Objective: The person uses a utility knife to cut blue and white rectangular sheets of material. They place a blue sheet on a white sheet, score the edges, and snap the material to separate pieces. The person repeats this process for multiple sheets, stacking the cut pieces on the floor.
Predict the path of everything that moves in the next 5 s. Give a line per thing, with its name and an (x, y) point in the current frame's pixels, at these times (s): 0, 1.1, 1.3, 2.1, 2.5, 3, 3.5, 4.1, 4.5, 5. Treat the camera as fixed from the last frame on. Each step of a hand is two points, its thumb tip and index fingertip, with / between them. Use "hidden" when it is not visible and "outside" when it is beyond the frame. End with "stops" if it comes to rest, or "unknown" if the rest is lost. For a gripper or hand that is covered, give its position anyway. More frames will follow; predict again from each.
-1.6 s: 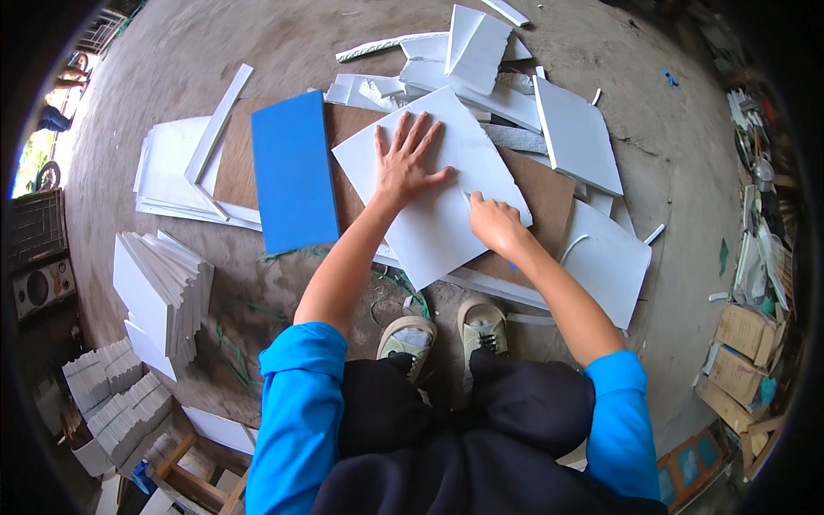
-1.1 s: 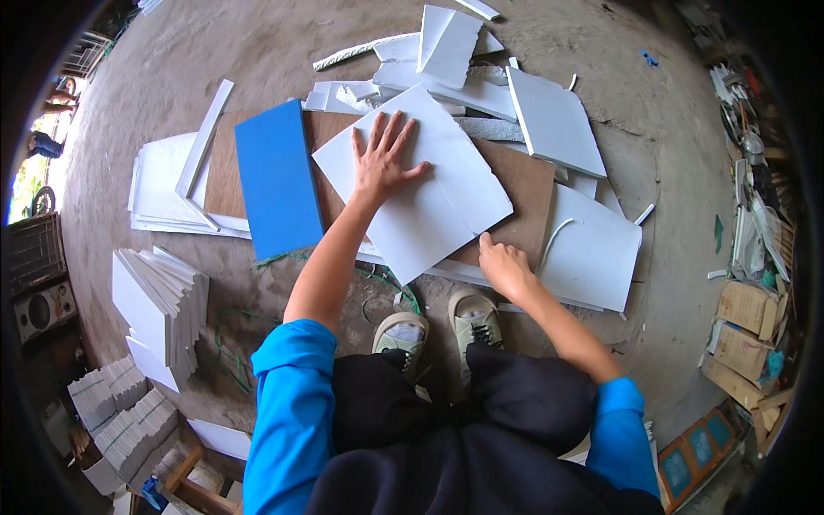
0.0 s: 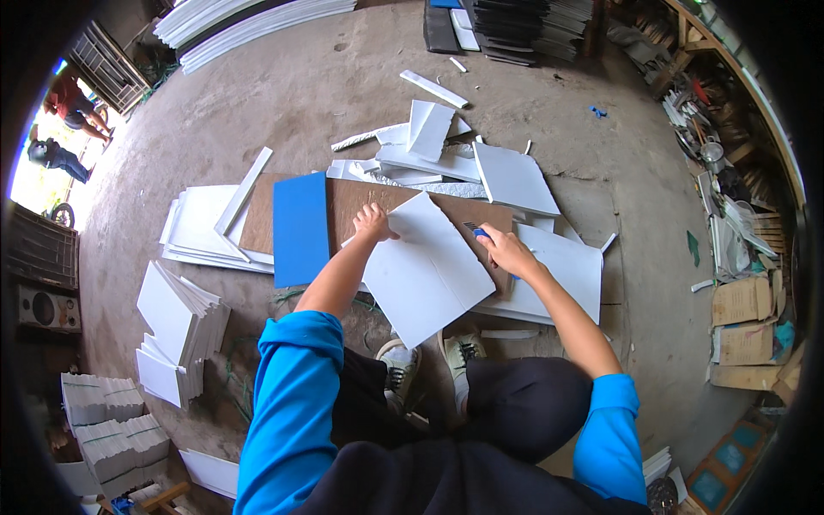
blue utility knife: (487, 239) (497, 172) (486, 167) (484, 176) (516, 186) (528, 171) (466, 167) (453, 169) (451, 178) (457, 193)
white foam sheet: (420, 268) (423, 221) (413, 219) (415, 208) (409, 201) (411, 195) (411, 195) (412, 191) (411, 192) (410, 204)
left hand: (404, 245)/(374, 205) (421, 179)/(390, 163) (411, 187)/(382, 167) (444, 200)/(423, 182) (444, 165)/(418, 166) (441, 154)/(416, 155) (430, 153)/(418, 144) (433, 152)/(428, 136) (431, 156)/(426, 143) (434, 166)/(423, 153)
right hand: (483, 238)/(484, 230) (496, 146)/(489, 155) (485, 134)/(480, 139) (484, 151)/(479, 153) (508, 176)/(523, 149) (526, 178)/(533, 152) (469, 181)/(480, 171) (453, 187)/(467, 179) (455, 190)/(464, 172) (447, 181)/(458, 168)

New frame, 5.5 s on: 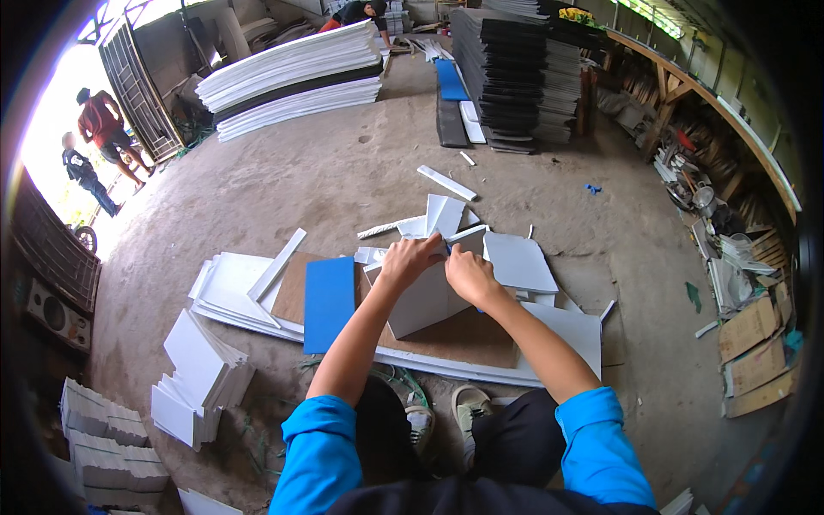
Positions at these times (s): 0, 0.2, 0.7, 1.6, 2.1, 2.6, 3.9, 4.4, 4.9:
blue utility knife: (460, 264) (463, 273) (473, 290) (480, 299) (475, 304) (477, 305) (463, 340) (465, 336) (477, 344)
white foam sheet: (425, 291) (424, 291) (429, 295) (427, 292) (428, 292) (426, 291) (426, 287) (404, 288) (343, 269)
left hand: (440, 259)/(433, 243) (441, 260)/(434, 243) (447, 268)/(439, 253) (457, 252)/(446, 244) (458, 259)/(444, 249) (454, 259)/(437, 249) (449, 268)/(437, 255) (432, 252)/(421, 235) (270, 257)/(276, 260)
right hand: (450, 259)/(461, 258) (456, 266)/(465, 262) (463, 272)/(465, 268) (467, 276)/(469, 275) (456, 276)/(457, 269) (463, 283)/(461, 280) (458, 334)/(462, 334) (460, 336)/(468, 331) (449, 319)/(452, 305)

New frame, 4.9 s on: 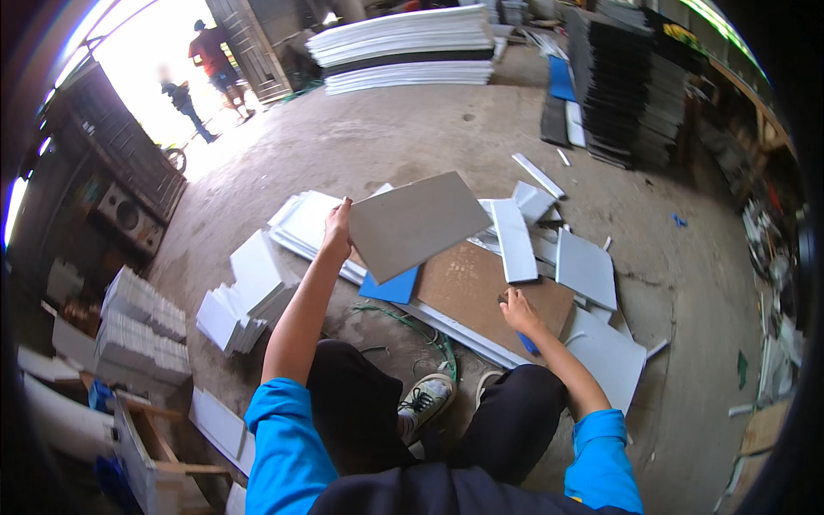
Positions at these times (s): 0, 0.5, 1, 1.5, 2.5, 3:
white foam sheet: (417, 224) (302, 234) (256, 270) stops
left hand: (350, 195)/(356, 200) (284, 277)/(278, 268) (248, 300)/(244, 297) (264, 297)/(241, 302) (444, 310)/(447, 267) (477, 244)/(463, 205)
right hand: (504, 301)/(511, 289) (363, 240)/(372, 235) (292, 274)/(292, 256) (298, 274)/(306, 249) (542, 319)/(539, 313) (552, 241)/(547, 236)

